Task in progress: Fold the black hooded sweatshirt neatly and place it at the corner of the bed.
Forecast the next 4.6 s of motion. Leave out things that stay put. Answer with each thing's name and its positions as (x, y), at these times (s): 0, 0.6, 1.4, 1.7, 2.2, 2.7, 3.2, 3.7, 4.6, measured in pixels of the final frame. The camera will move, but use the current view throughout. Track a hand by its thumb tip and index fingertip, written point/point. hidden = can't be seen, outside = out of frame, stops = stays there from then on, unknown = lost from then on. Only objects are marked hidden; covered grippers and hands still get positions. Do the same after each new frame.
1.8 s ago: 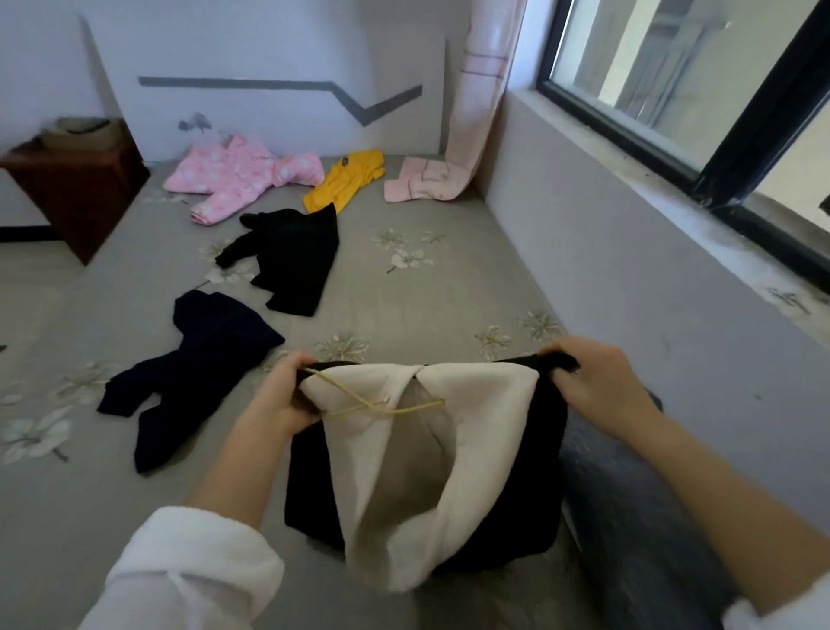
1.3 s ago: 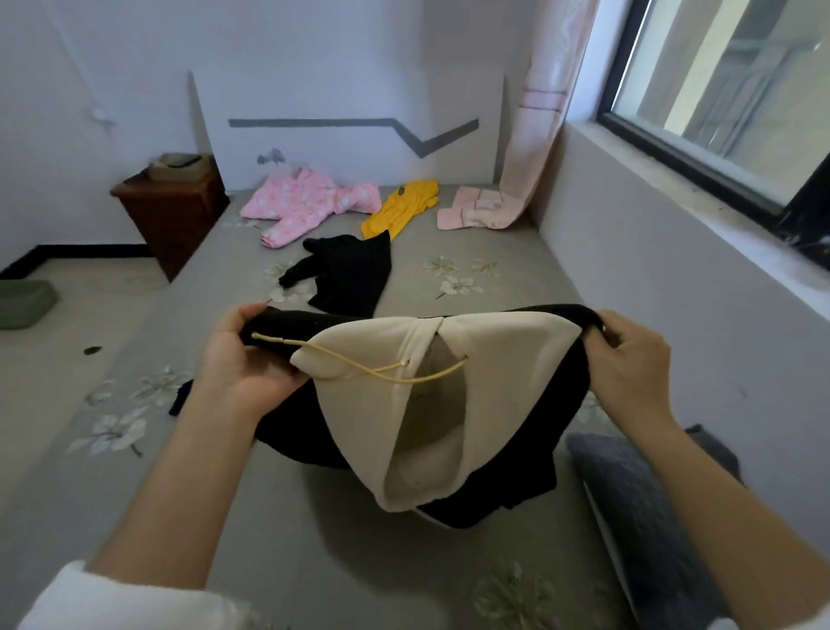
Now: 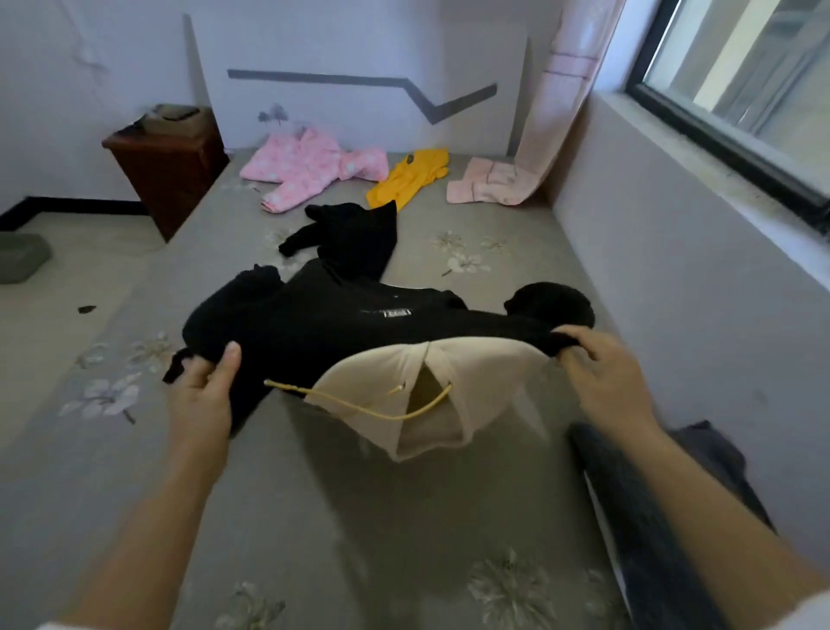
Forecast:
black sweatshirt with cream hood: (376, 331) (387, 468) (382, 471) (378, 460) (382, 448) (374, 495) (377, 491) (380, 469) (378, 454)
left hand: (237, 343)/(251, 338) outside/(301, 624) outside (333, 544)/(357, 549) (362, 570)/(381, 515) outside/(359, 577) (388, 502)/(389, 491) (325, 380)/(316, 374) (325, 373)/(316, 365)
right hand: (563, 350)/(549, 332) (511, 594)/(517, 581) outside (485, 495)/(476, 500) (436, 573)/(426, 512) (429, 606)/(422, 588) (435, 484)/(425, 485) (434, 376)/(438, 367) (418, 376)/(434, 358)

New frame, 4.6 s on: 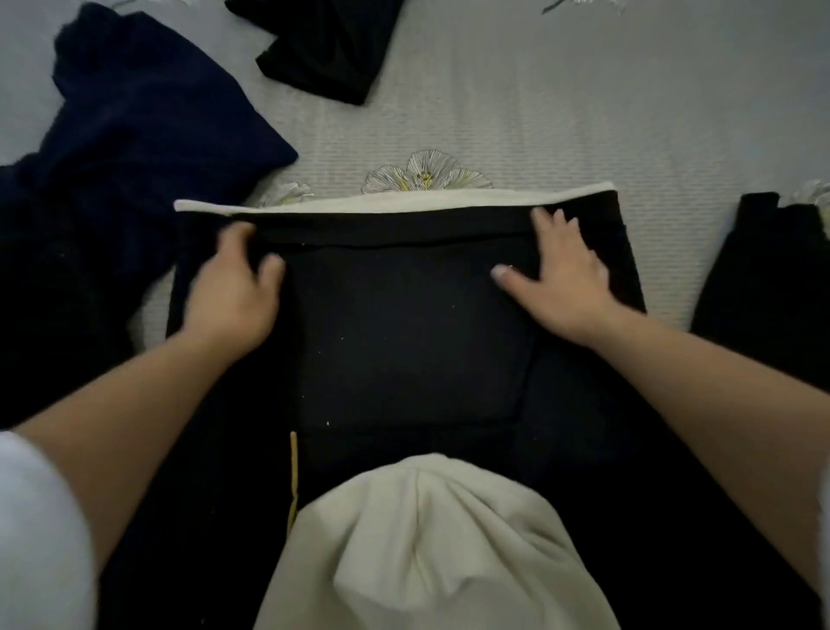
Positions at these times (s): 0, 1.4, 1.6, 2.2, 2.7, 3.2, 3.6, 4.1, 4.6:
black sweatshirt with cream hood: (409, 448) (458, 614) outside (420, 576) (422, 542) (388, 583) (367, 554) (294, 622) outside
left hand: (271, 259)/(251, 237) outside outside outside (471, 610)/(439, 526) outside/(125, 627) outside outside outside
right hand: (502, 267)/(539, 219) outside outside (591, 623)/(576, 519) outside/(582, 603) outside/(409, 563) outside/(199, 551) outside/(200, 551) outside/(253, 603)

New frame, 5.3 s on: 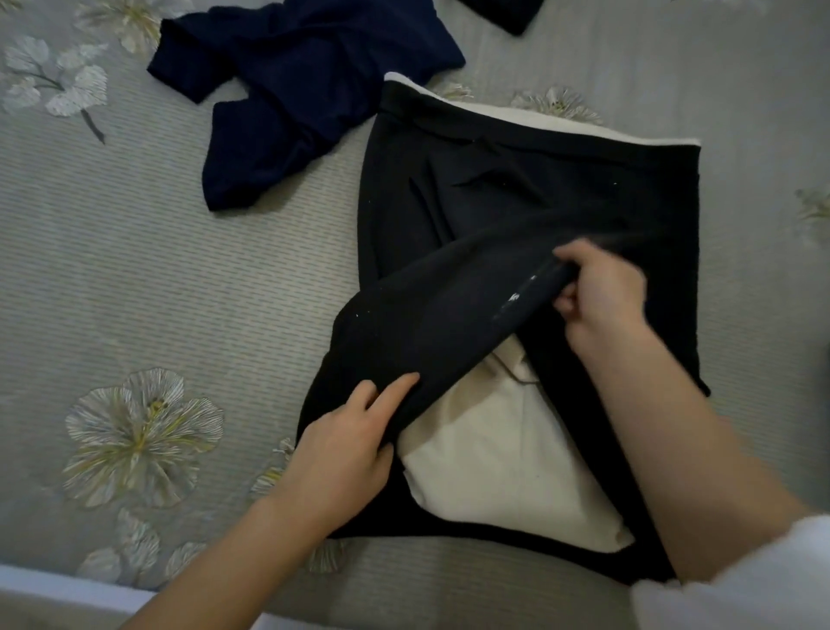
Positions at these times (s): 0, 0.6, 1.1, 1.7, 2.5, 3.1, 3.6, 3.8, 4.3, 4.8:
black sweatshirt with cream hood: (519, 325) (527, 334) (525, 331) (536, 334) (567, 542) (549, 419) (523, 375) (547, 369) (521, 369) (523, 368)
left hand: (390, 433)/(412, 359) (453, 406)/(452, 338) (474, 474)/(474, 405) (448, 495)/(512, 456) (449, 607)/(462, 575) (430, 314)/(450, 288) (456, 266)/(466, 228) (553, 361)/(541, 308) (467, 344)/(449, 292) (367, 388)/(333, 359)
right hand: (558, 252)/(575, 255) (626, 262)/(655, 247) (540, 456)/(562, 396) (611, 531)/(603, 458) outside/(758, 604) (732, 368)/(727, 364) (660, 306)/(691, 298) (594, 358)/(620, 300) (603, 368)/(623, 326) (647, 407)/(693, 394)

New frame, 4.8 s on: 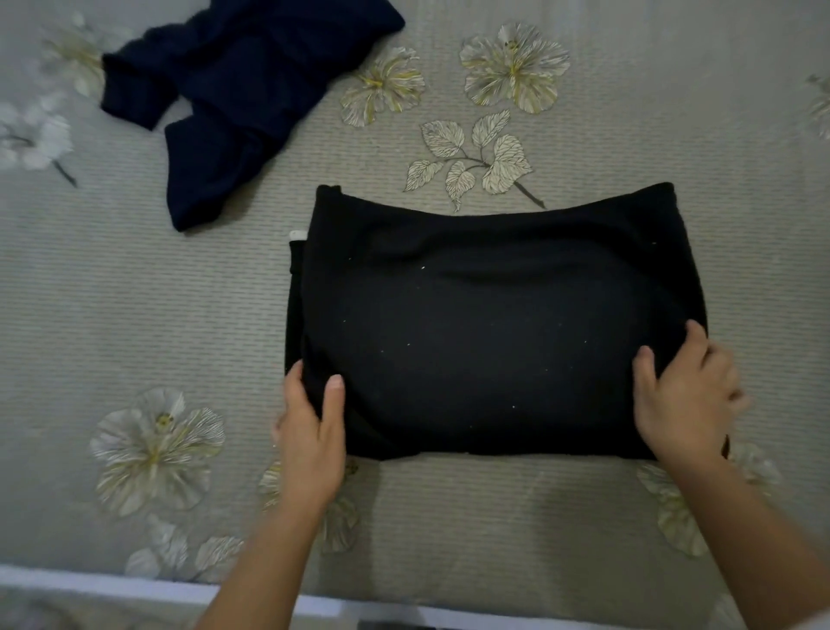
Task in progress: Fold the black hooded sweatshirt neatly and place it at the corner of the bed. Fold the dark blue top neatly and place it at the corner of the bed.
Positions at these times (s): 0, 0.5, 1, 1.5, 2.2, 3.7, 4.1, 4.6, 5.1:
black sweatshirt with cream hood: (499, 331) (482, 350) (480, 350) (512, 406) hidden outside outside outside outside
left hand: (338, 377)/(309, 353) (321, 401)/(277, 374) (383, 353)/(359, 302) (334, 366)/(325, 367) outside outside outside outside outside
right hand: (644, 351)/(696, 330) (661, 349)/(695, 329) (622, 334)/(650, 296) (688, 378)/(699, 362) outside outside outside outside outside

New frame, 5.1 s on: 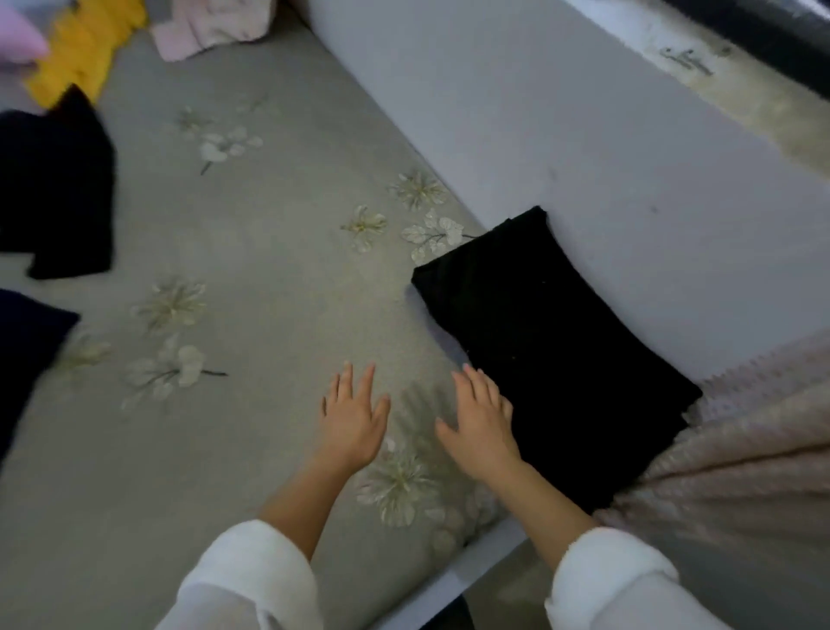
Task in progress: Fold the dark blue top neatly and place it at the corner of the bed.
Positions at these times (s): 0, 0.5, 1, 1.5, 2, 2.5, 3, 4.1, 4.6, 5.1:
dark blue long-sleeved top: (26, 351) (26, 351) (26, 351) (44, 352) (119, 416) (154, 430) (143, 436) (158, 524) (178, 572) (162, 604)
left hand: (384, 391)/(367, 359) outside outside outside outside/(26, 629) outside/(48, 612) outside outside outside outside
right hand: (436, 412)/(458, 365) (104, 595)/(130, 528) (5, 527)/(4, 479) outside (136, 526)/(139, 547) (207, 490)/(208, 494) (211, 455)/(213, 448) (105, 577)/(107, 573) outside/(4, 523) outside

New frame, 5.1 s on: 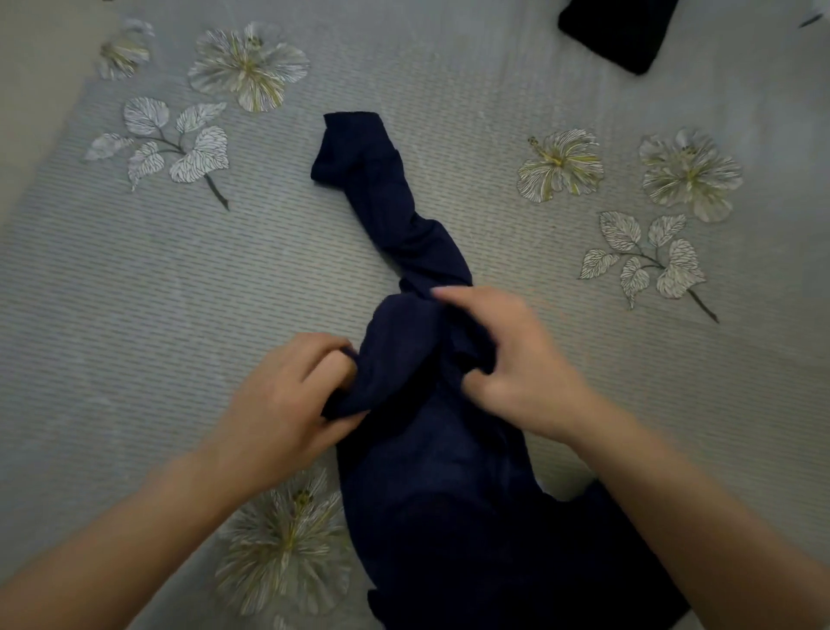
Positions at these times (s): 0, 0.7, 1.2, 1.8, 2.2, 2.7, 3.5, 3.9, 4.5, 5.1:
dark blue long-sleeved top: (434, 468) (504, 581) hidden hidden hidden hidden hidden (709, 429) (589, 392) (591, 415)
left hand: (368, 400)/(346, 378) (459, 606)/(517, 479) unknown
right hand: (465, 374)/(428, 300) (615, 489)/(600, 454) unknown

